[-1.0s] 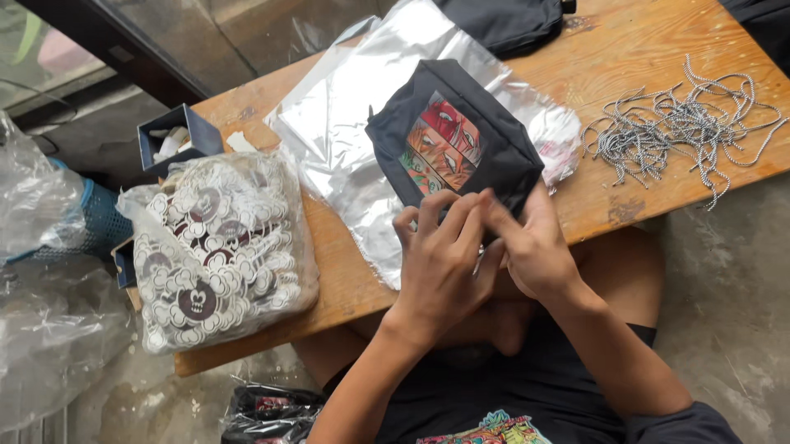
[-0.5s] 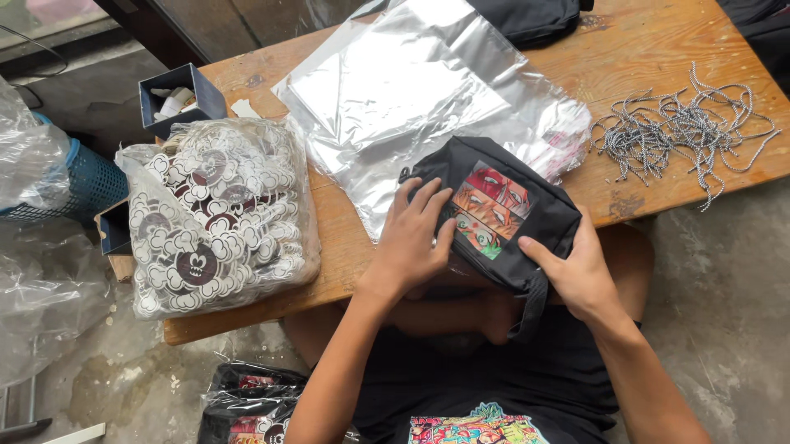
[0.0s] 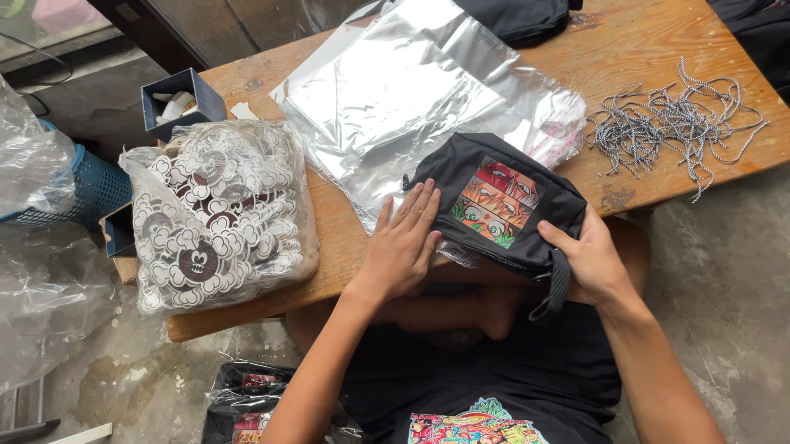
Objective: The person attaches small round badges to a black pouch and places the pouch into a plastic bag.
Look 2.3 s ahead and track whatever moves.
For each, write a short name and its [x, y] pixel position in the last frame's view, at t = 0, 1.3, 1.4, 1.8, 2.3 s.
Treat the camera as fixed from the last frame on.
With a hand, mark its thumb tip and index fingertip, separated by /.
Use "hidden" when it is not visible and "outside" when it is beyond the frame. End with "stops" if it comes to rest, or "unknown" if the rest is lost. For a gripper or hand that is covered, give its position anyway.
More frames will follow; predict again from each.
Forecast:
black pouch with anime print: [496, 205] [375, 128] stops
left hand: [438, 234]/[441, 191] [279, 234]/[263, 223] [279, 235]/[257, 216] [278, 236]/[259, 219] [239, 241]/[241, 223]
right hand: [531, 221]/[545, 193] [200, 211]/[189, 198] [191, 207]/[161, 193] [205, 197]/[191, 161] [104, 142]/[127, 136]

